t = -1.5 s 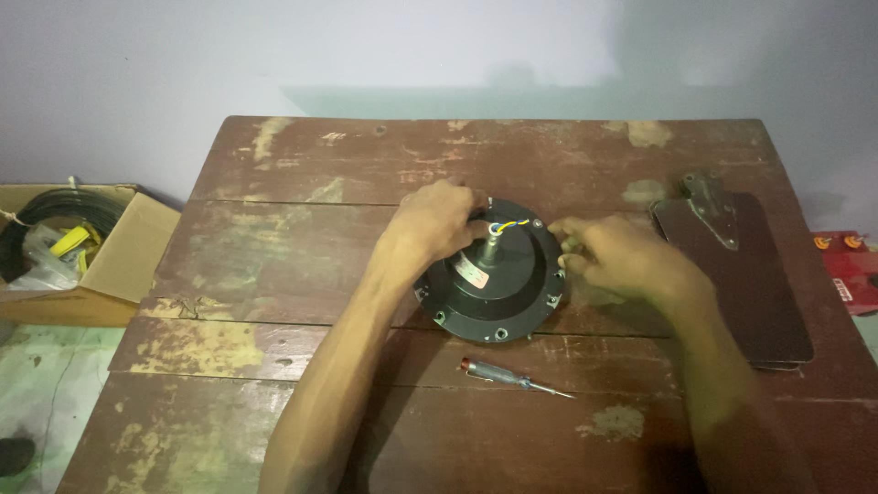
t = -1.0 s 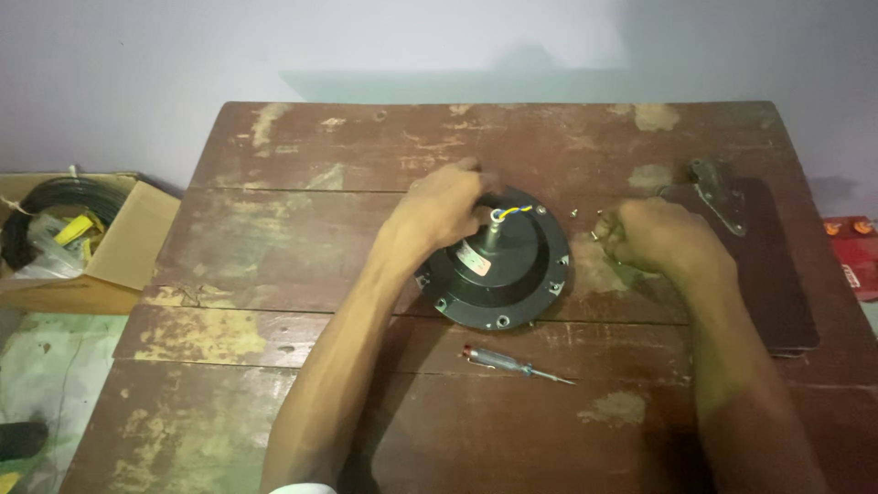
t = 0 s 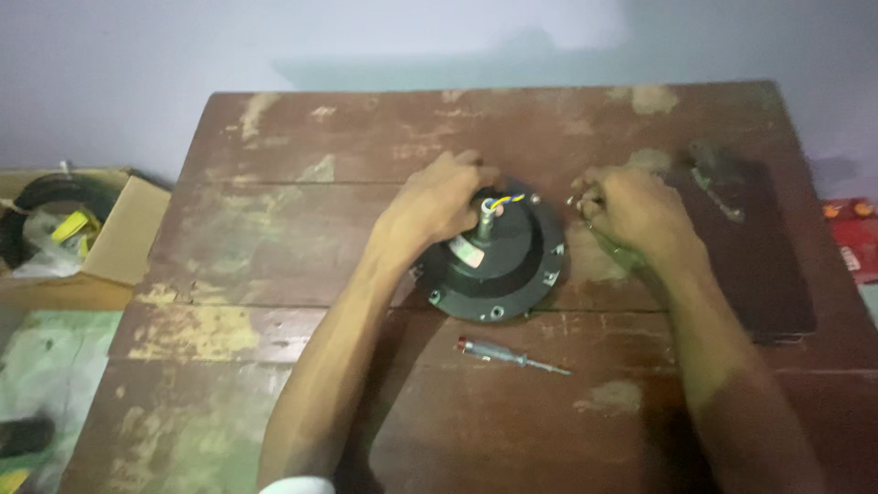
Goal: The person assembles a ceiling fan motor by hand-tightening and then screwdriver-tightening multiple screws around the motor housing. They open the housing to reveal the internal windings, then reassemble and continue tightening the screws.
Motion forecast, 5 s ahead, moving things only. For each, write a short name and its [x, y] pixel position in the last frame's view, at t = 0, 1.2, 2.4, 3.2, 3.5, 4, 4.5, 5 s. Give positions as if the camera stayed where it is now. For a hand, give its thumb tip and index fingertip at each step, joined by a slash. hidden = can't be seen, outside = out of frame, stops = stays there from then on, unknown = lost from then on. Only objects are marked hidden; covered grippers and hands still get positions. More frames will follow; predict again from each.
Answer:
black round ceiling fan motor: [488, 251] [486, 249] [488, 248] [484, 246] [485, 249] [488, 244] [486, 245] [496, 219]
left hand: [466, 211]/[498, 185] [479, 209]/[489, 184] [485, 208]/[476, 185] [477, 203]/[481, 180] [474, 202]/[488, 178] [476, 204]/[484, 174] [496, 195]/[453, 167] [514, 175]/[464, 130]
right hand: [587, 208]/[582, 187] [599, 213]/[594, 199] [608, 221]/[593, 207] [581, 205]/[575, 192] [516, 190]/[512, 176] [510, 189]/[517, 169] [509, 191]/[527, 178] [521, 170]/[542, 139]

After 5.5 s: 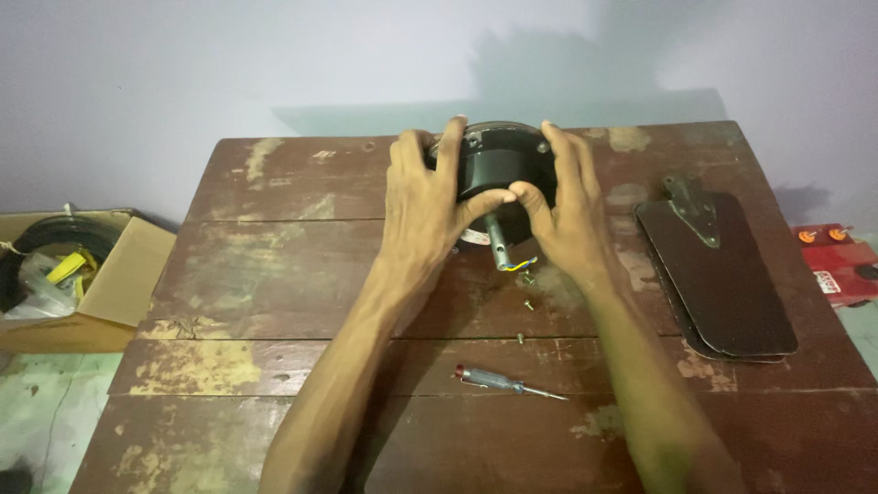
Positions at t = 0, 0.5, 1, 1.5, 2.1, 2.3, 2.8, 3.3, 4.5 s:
black round ceiling fan motor: [491, 181] [482, 233] [466, 264] [466, 255] stops
small silver screw: [528, 305] [528, 305] [528, 305] [528, 305] [523, 306] hidden hidden hidden [538, 248]
left hand: [516, 198]/[458, 116] [501, 199]/[442, 150] [484, 218]/[445, 186] [473, 204]/[438, 196] [466, 204]/[434, 195] [465, 204]/[434, 192] [470, 205]/[434, 178] [449, 193]/[427, 190] [482, 220]/[469, 198]
right hand: [510, 183]/[547, 121] [502, 188]/[525, 157] [488, 212]/[507, 195] [538, 259]/[545, 265] [525, 305]/[540, 299] [533, 300]/[546, 295] [544, 242]/[554, 242] [543, 238]/[553, 234] [546, 247]/[539, 234]

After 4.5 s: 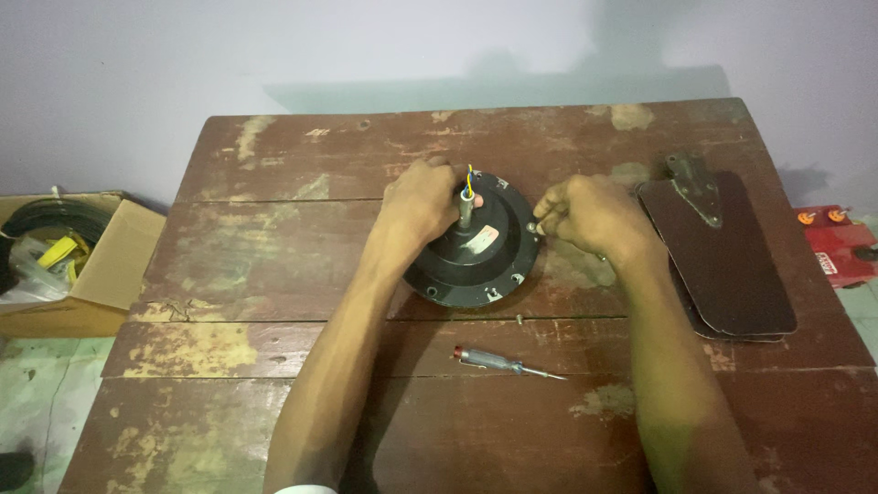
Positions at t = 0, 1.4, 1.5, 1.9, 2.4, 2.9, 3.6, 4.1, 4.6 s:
left hand: [482, 202]/[469, 180] [481, 203]/[474, 179] [482, 203]/[475, 175] [482, 202]/[473, 177] [481, 201]/[473, 175] [482, 201]/[468, 178] [470, 197]/[471, 182] [465, 201]/[461, 161] [451, 206]/[464, 180]

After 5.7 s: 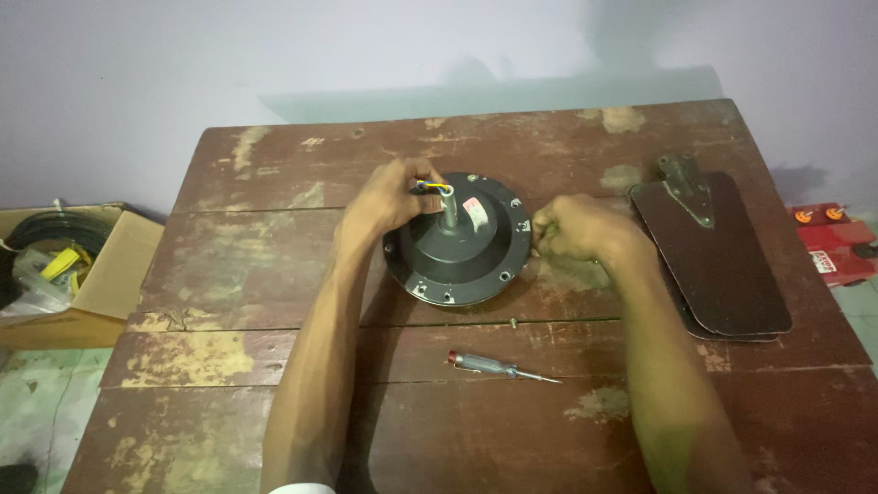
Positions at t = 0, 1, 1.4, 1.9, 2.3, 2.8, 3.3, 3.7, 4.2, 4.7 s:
left hand: [441, 206]/[441, 188] [445, 213]/[428, 191] [447, 218]/[423, 198] [446, 218]/[423, 197] [454, 209]/[447, 179] [440, 212]/[456, 193] [440, 212]/[446, 196] [439, 211]/[451, 193] [463, 233]/[449, 208] [460, 233]/[444, 211]
right hand: [554, 249]/[541, 251] [548, 243]/[545, 235] [532, 240]/[523, 229] [533, 244]/[524, 236] [530, 251]/[520, 241] [533, 242]/[527, 236] [533, 244]/[535, 240] [530, 246]/[537, 240] [531, 242]/[533, 235] [540, 251]/[540, 244]

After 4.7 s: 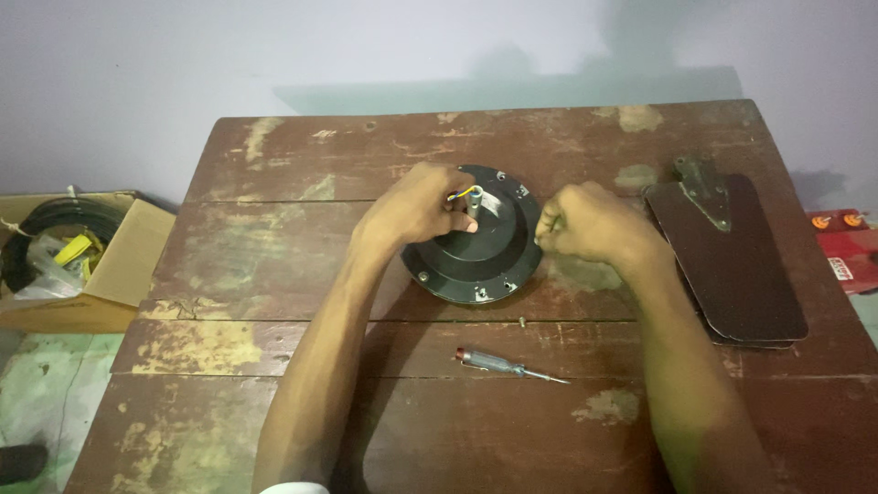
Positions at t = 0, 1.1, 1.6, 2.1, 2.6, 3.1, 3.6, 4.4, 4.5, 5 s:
clear tester screwdriver with red cap: [506, 366] [506, 366] [506, 366] [506, 366] [506, 366] [508, 360] [555, 224] [565, 207] stops
left hand: [472, 230]/[455, 207] [472, 243]/[475, 185] [477, 246]/[454, 221] [480, 245]/[451, 229] [486, 236]/[454, 216] [482, 244]/[452, 232] [483, 244]/[457, 225] [522, 285]/[494, 270] [524, 249]/[534, 232] [551, 227]/[552, 214]
right hand: [552, 250]/[553, 243] [547, 256]/[553, 249] [542, 255]/[550, 248] [536, 250]/[559, 253] [491, 338]/[494, 320] [484, 356]/[481, 339] [566, 194]/[555, 174] [572, 195]/[575, 164] stops

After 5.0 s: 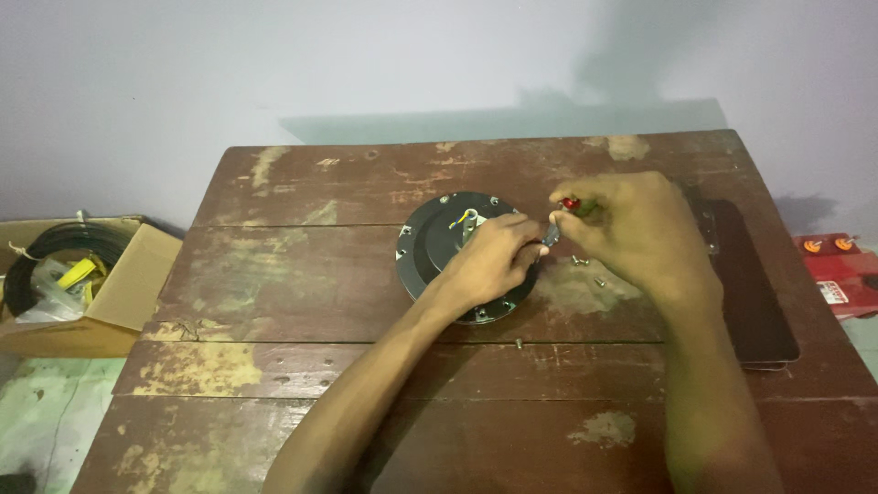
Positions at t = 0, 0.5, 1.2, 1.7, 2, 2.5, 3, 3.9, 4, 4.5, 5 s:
left hand: [542, 250]/[543, 238] [541, 249]/[541, 239] [540, 249]/[538, 241] [515, 256]/[534, 241] [516, 265]/[545, 234] [523, 301]/[538, 229] [501, 296]/[515, 276] [492, 275]/[509, 269] [493, 274]/[510, 269] [495, 276]/[510, 266] [558, 238]/[556, 228]
right hand: [558, 222]/[558, 195] [552, 223]/[553, 197] [552, 224]/[550, 198] [557, 227]/[558, 207] [554, 226]/[556, 197] [562, 220]/[570, 205] [555, 222]/[568, 207] [555, 225]/[571, 212] [554, 227]/[570, 216] [550, 230]/[573, 223] [558, 226]/[566, 194]

